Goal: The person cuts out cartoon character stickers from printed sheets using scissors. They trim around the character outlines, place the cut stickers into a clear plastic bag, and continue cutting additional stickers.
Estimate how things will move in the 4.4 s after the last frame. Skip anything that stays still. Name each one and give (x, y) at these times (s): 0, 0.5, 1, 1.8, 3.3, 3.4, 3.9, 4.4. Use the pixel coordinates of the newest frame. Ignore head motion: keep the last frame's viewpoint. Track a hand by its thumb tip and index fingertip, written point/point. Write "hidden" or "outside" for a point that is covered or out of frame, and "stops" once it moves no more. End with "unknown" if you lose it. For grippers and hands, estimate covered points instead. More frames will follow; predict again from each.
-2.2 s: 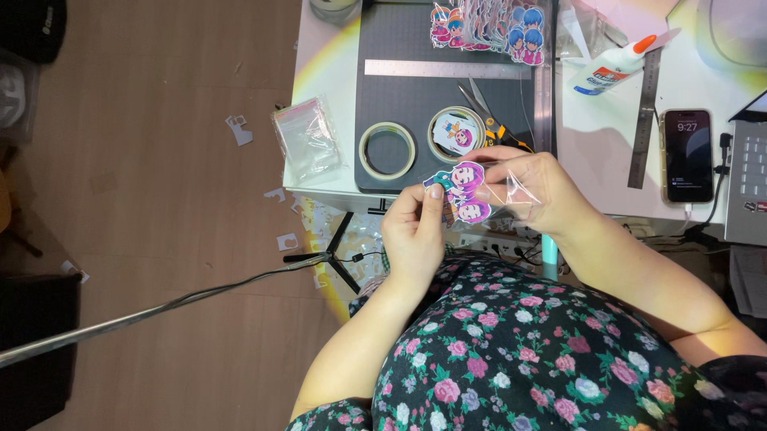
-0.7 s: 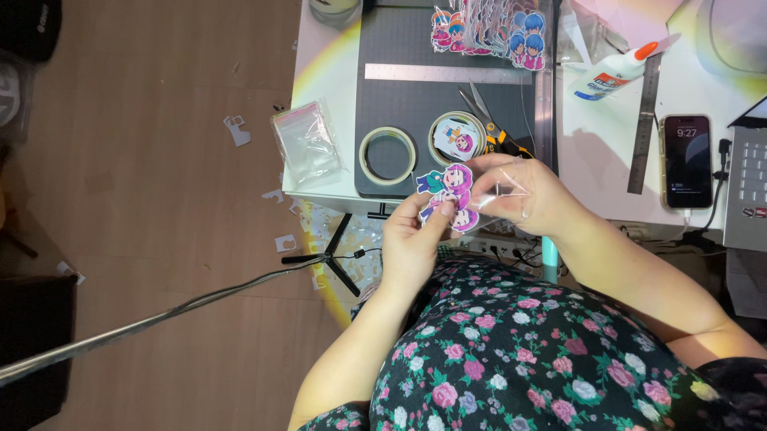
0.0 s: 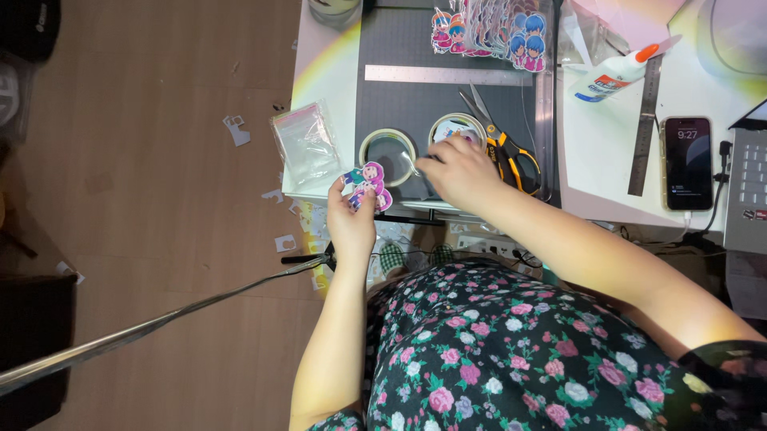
small clear plastic bag: (397, 175) (381, 173) (388, 159) stops
roll of tape: (387, 157) (388, 117) (388, 155) stops
paper piece with pink-haired character: (454, 131) (454, 131) (454, 131) (453, 140) (450, 143) (453, 144) (448, 173) (435, 186)
left hand: (371, 194)/(348, 179) (357, 196)/(340, 191) (356, 186)/(351, 182) (351, 204)/(332, 196) (442, 169)/(426, 148) (438, 168)/(427, 153) (441, 182)/(436, 172) (430, 191)/(422, 183)
right hand: (427, 171)/(419, 164) (401, 148)/(403, 144) (400, 183)/(399, 171) (464, 146)/(468, 141) (464, 147)/(465, 148) (470, 138)/(470, 140) (495, 172)/(506, 146) (496, 179)/(524, 148)

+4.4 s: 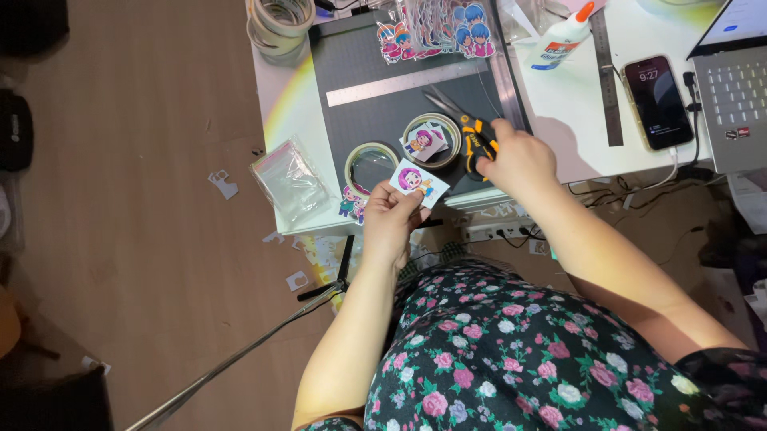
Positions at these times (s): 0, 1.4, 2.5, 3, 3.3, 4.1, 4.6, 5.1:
paper piece with pink-haired character: (419, 184) (491, 199) (495, 196) (502, 198) (503, 192) (511, 182) (524, 192) (545, 210)
orange and black scissors: (470, 126) (539, 221) (540, 218) (550, 223) (557, 222) (560, 223) (582, 212) (581, 225)
left hand: (418, 191)/(408, 186) (505, 200)/(491, 201) (507, 196)/(497, 198) (509, 192)/(502, 202) (514, 186)/(505, 200) (511, 176)/(506, 197) (505, 200)/(500, 214) (546, 232)/(535, 247)
right hand: (479, 163)/(497, 127) (527, 265)/(505, 230) (536, 264)/(513, 236) (550, 274)/(523, 247) (559, 278)/(549, 265) (563, 282)/(549, 264) (602, 269)/(530, 240) (596, 274)/(572, 271)

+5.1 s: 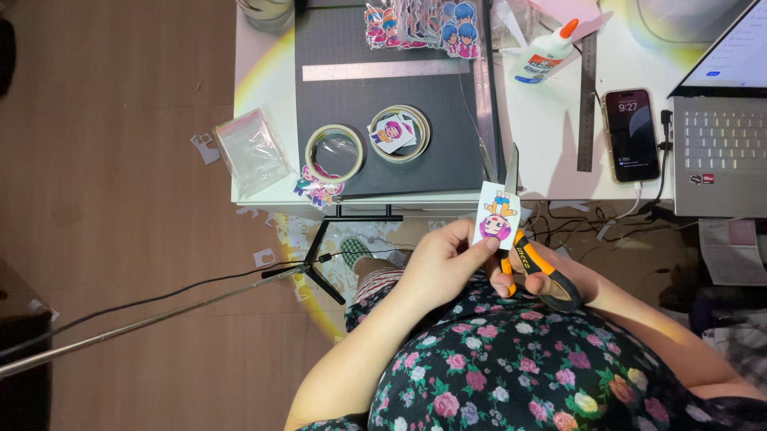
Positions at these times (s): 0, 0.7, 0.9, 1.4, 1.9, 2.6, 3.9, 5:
paper piece with pink-haired character: (496, 217) (489, 210) (481, 208) (464, 202) (461, 206) (460, 180) (482, 186) (457, 191)
orange and black scissors: (513, 233) (510, 231) (505, 229) (501, 224) (500, 228) (500, 226) (509, 217) (493, 216)
left hand: (494, 240)/(482, 254) (481, 231)/(472, 245) (467, 227)/(461, 241) (440, 209)/(437, 222) (438, 205)/(435, 218) (466, 202)/(438, 150) (490, 201)/(468, 163) (471, 205)/(447, 178)
right hand: (534, 290)/(515, 284) (508, 280)/(477, 230) (505, 279)/(484, 235) (503, 289)/(489, 249) (510, 292)/(486, 253) (513, 287)/(488, 252) (514, 284)/(481, 246) (494, 287)/(470, 229)

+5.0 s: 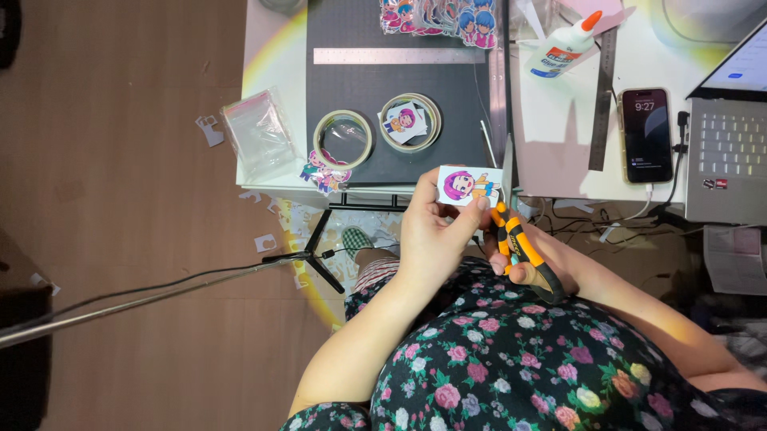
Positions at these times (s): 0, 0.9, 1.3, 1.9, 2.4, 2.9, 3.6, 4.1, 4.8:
paper piece with pink-haired character: (470, 186) (392, 178) (395, 175) (406, 172) (401, 168) (399, 169) (414, 170) (413, 168) (417, 174)
orange and black scissors: (503, 213) (426, 225) (428, 222) (429, 220) (433, 214) (439, 205) (440, 212) (448, 206) (452, 211)
left hand: (484, 200)/(460, 171) (386, 194)/(356, 169) (388, 190)/(362, 164) (398, 185)/(380, 163) (396, 182)/(378, 163) (406, 186)/(381, 164) (405, 182)/(390, 162) (410, 183)/(391, 161) (409, 167)/(408, 166)
right hand: (501, 285)/(479, 225) (452, 287)/(444, 272) (453, 284)/(441, 270) (442, 301)/(443, 274) (449, 272)/(423, 240) (453, 260)/(424, 224) (457, 273)/(428, 246) (464, 264)/(429, 217) (467, 269)/(439, 230)

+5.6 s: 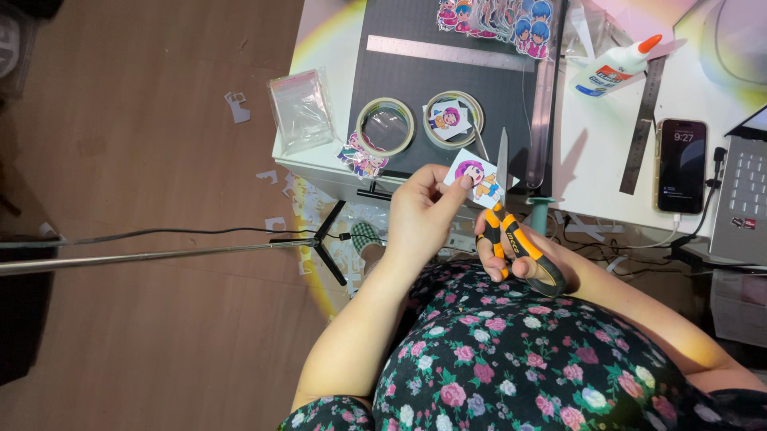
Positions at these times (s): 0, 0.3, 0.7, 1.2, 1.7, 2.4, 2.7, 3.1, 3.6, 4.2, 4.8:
paper piece with pink-haired character: (477, 180) (480, 183) (480, 185) (497, 189) (498, 189) (484, 186) (483, 186) (490, 192) (487, 191) (475, 188) (471, 181)
left hand: (462, 177)/(461, 182) (469, 184)/(468, 190) (470, 184)/(470, 196) (496, 203)/(496, 214) (500, 207)/(498, 216) (470, 196)/(470, 210) (468, 193)/(467, 206) (474, 199)/(473, 214) (467, 199)/(467, 212) (460, 184)/(459, 196) (458, 168)/(458, 177)
right hand: (513, 272)/(474, 236) (516, 270)/(477, 238) (516, 272)/(481, 238) (520, 265)/(500, 247) (513, 262)/(488, 239) (507, 263)/(485, 234) (509, 270)/(483, 233) (518, 274)/(495, 256) (510, 273)/(485, 235) (506, 273)/(484, 236) (507, 279)/(484, 244)

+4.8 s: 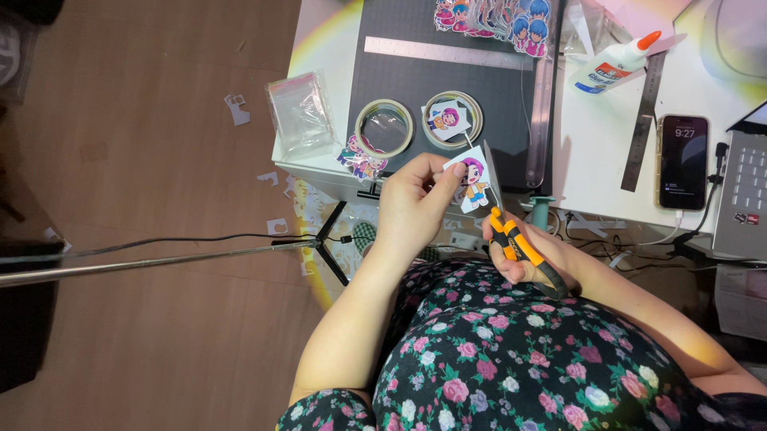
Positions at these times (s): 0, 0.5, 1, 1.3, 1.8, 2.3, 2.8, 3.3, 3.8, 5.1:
paper piece with pink-haired character: (471, 178) (477, 168) (478, 175) (479, 175) (478, 172) (489, 169) (502, 178) (504, 177) (497, 173) (496, 184)
left hand: (458, 166)/(458, 174) (464, 182)/(447, 152) (471, 190)/(456, 163) (468, 187)/(457, 163) (468, 189)/(451, 155) (461, 174)/(453, 166) (478, 178)/(473, 175) (479, 179)/(475, 175) (475, 181)/(470, 171) (480, 184)/(479, 158)
right hand: (508, 276)/(485, 242) (516, 276)/(475, 228) (515, 277)/(473, 216) (517, 282)/(472, 226) (514, 275)/(476, 232) (511, 282)/(485, 246) (519, 288)/(475, 242) (521, 286)/(476, 239) (519, 284)/(474, 240) (521, 277)/(498, 256)

